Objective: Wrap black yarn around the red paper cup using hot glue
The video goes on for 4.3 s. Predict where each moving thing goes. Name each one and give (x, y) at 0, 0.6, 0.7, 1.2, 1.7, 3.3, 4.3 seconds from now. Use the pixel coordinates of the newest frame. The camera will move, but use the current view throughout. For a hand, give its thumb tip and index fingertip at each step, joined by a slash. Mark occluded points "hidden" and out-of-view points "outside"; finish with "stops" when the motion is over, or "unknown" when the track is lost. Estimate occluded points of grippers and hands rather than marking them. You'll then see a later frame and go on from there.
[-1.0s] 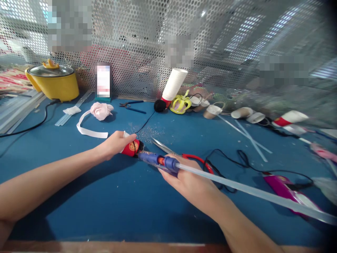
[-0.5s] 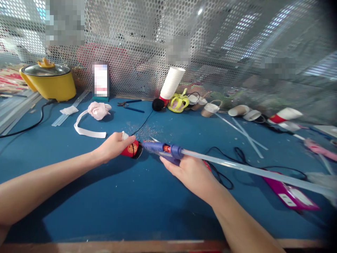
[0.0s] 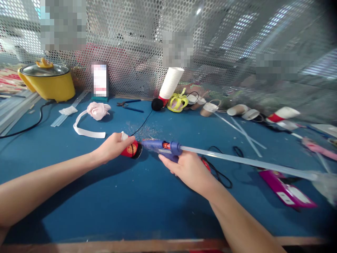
red paper cup with black yarn wrapping: (131, 148) (130, 148) (130, 148) (130, 147) (131, 148) (130, 147) (131, 136)
blue hot glue gun with long glue stick: (165, 148) (165, 149) (165, 152) (161, 158) (163, 157) (164, 154) (163, 124)
left hand: (135, 138)/(122, 146) (134, 136)/(122, 144) (134, 136)/(123, 143) (134, 135)/(125, 142) (134, 135)/(125, 143) (135, 135)/(126, 144) (132, 130)/(125, 139)
right hand: (162, 155)/(163, 159) (161, 156)/(163, 160) (162, 157)/(163, 163) (162, 162)/(160, 162) (163, 161)/(159, 162) (162, 160)/(160, 161) (161, 121)/(163, 129)

